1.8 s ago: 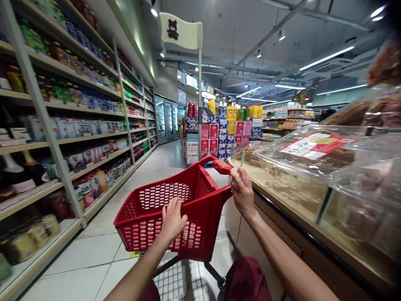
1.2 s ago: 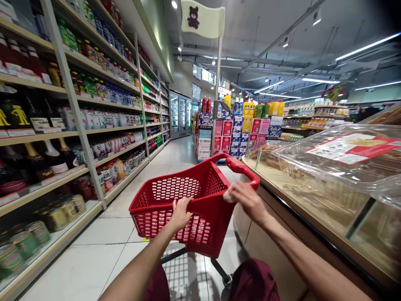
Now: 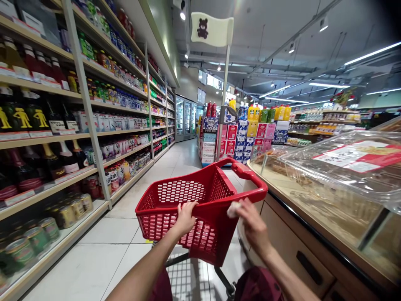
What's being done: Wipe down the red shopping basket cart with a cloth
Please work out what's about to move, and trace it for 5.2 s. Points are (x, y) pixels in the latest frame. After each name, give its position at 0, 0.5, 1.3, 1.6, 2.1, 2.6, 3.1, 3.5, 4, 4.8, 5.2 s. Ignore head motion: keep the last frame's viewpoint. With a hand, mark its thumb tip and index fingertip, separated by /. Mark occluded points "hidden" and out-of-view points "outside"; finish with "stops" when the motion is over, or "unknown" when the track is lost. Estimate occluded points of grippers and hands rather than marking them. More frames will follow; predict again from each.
off-white cleaning cloth: (234, 209) (235, 190) (234, 193) (212, 201) (205, 205) (212, 203) (215, 210) (183, 213) (180, 214) (195, 210) (229, 206)
left hand: (190, 218)/(199, 205) (183, 223)/(188, 204) (182, 226)/(188, 206) (180, 227)/(188, 207) (178, 228)/(188, 207) (214, 217)/(214, 194) (207, 212)/(212, 201) (174, 219)/(181, 207) (165, 222)/(174, 208) (181, 219)/(190, 207) (218, 215)/(226, 205)
right hand: (243, 215)/(235, 208) (231, 200)/(223, 193) (241, 200)/(232, 194) (225, 207)/(215, 201) (215, 214)/(206, 206) (211, 203)/(216, 188) (227, 200)/(230, 191) (224, 207)/(225, 202) (231, 208)/(231, 203) (250, 200)/(249, 194) (254, 200)/(251, 192)

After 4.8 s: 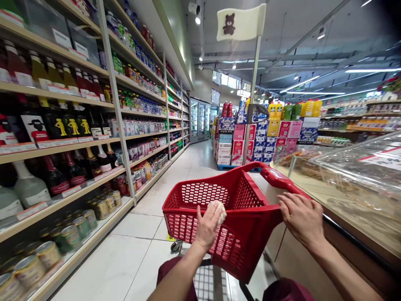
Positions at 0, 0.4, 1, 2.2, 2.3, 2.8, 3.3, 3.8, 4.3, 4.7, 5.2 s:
red shopping cart: (226, 215) (220, 213) (221, 215) (223, 221) (223, 221) (223, 218) (222, 215) (221, 212) (220, 208) (221, 207) (221, 211)
off-white cleaning cloth: (219, 212) (255, 209) (231, 227) (183, 227) (179, 234) (176, 220) (207, 217) (241, 226) (275, 206) (284, 202) (258, 207)
left hand: (204, 219)/(213, 208) (243, 218)/(252, 207) (235, 239)/(242, 234) (184, 236)/(190, 228) (180, 238)/(186, 231) (178, 233)/(183, 223) (208, 234)/(213, 228) (241, 236)/(248, 233) (275, 234)/(284, 229) (286, 234)/(295, 230) (257, 209)/(252, 188)
right hand: (281, 204)/(278, 197) (284, 204)/(281, 196) (289, 206)/(285, 198) (287, 212)/(284, 201) (287, 213)/(284, 202) unknown

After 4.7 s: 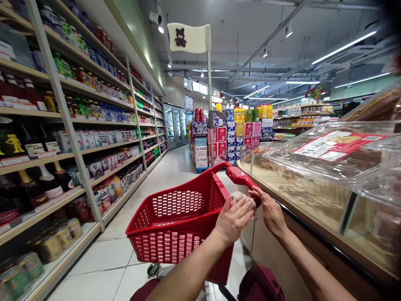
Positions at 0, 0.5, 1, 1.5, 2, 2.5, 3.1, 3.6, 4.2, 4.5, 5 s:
off-white cleaning cloth: (243, 203) (220, 214) (222, 206) (239, 197) (242, 197) (211, 215) (242, 196) (211, 215) (217, 204) (218, 205) (207, 214)
left hand: (246, 234)/(253, 228) (220, 215)/(213, 195) (195, 226)/(196, 220) (194, 232)/(196, 221) (194, 236)/(197, 222) (193, 238)/(197, 223) (193, 238)/(197, 222) (192, 240)/(198, 223) (179, 246)/(184, 223) (178, 248)/(183, 225) (183, 246)/(186, 224)
right hand: (263, 199)/(251, 191) (226, 217)/(222, 201) (232, 209)/(225, 203) (239, 208)/(231, 201) (242, 210)/(235, 200) (230, 218)/(219, 210) (242, 209)/(235, 199) (231, 217)/(220, 208) (219, 217)/(212, 208) (217, 218)/(209, 210) (215, 223)/(206, 215)

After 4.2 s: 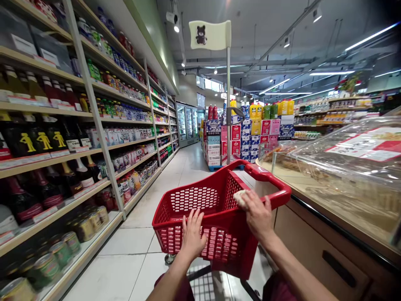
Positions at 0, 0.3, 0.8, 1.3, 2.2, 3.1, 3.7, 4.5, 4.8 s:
off-white cleaning cloth: (241, 197) (241, 199) (230, 207) (246, 234) (215, 216) (159, 230) (207, 208) (260, 181) (239, 190)
left hand: (201, 234)/(205, 214) (201, 236)/(204, 215) (206, 235)/(207, 215) (205, 235)/(208, 215) (197, 239)/(199, 215) (150, 239)/(157, 217) (174, 234)/(180, 213) (193, 234)/(197, 211) (192, 235)/(196, 212)
right hand: (243, 211)/(235, 201) (241, 211)/(232, 203) (238, 216)/(229, 208) (265, 238)/(253, 230) (224, 233)/(214, 225) (164, 248)/(158, 243) (214, 214)/(205, 210) (261, 192)/(251, 185) (254, 198)/(243, 191)

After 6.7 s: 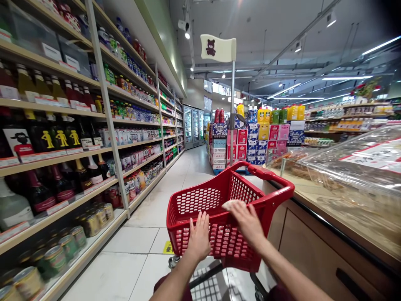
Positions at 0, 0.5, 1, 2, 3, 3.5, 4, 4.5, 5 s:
red shopping cart: (224, 216) (226, 215) (225, 214) (230, 213) (232, 209) (232, 209) (229, 209) (228, 207) (228, 214)
off-white cleaning cloth: (232, 205) (249, 200) (218, 213) (241, 203) (216, 217) (228, 211) (219, 217) (214, 223) (243, 221)
left hand: (207, 242)/(207, 216) (210, 242)/(211, 215) (201, 241)/(200, 217) (198, 244)/(196, 219) (194, 244)/(193, 224) (199, 251)/(197, 226) (203, 254)/(201, 227) (201, 249)/(204, 230) (208, 249)/(208, 226)
right hand: (240, 219)/(228, 208) (250, 217)/(238, 203) (235, 222)/(221, 211) (243, 221)/(231, 207) (231, 228)/(217, 216) (233, 230)/(219, 216) (228, 231)/(216, 217) (232, 236)/(218, 224) (252, 235)/(239, 221)

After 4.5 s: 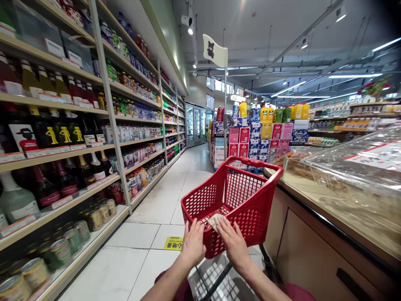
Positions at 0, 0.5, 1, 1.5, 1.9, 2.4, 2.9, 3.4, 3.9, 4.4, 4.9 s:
off-white cleaning cloth: (215, 221) (244, 219) (243, 228) (243, 229) (216, 225) (228, 248) (219, 249) (213, 233) (232, 247) (256, 231) (258, 237)
left hand: (202, 247)/(205, 227) (209, 247)/(209, 224) (218, 240)/(221, 226) (217, 243)/(222, 231) (208, 236)/(214, 227) (219, 252)/(221, 238) (229, 273)/(235, 269) (205, 235)/(213, 220) (216, 240)/(222, 224) (223, 239)/(224, 224) (226, 241)/(225, 223)
right hand: (233, 234)/(219, 222) (253, 233)/(240, 220) (249, 246)/(238, 227) (256, 256)/(244, 240) (230, 249)/(220, 239) (238, 248)/(226, 235) (223, 259)/(217, 238) (216, 248)/(207, 242) (234, 254)/(223, 247) (257, 255)/(247, 243) (262, 249)/(255, 241)

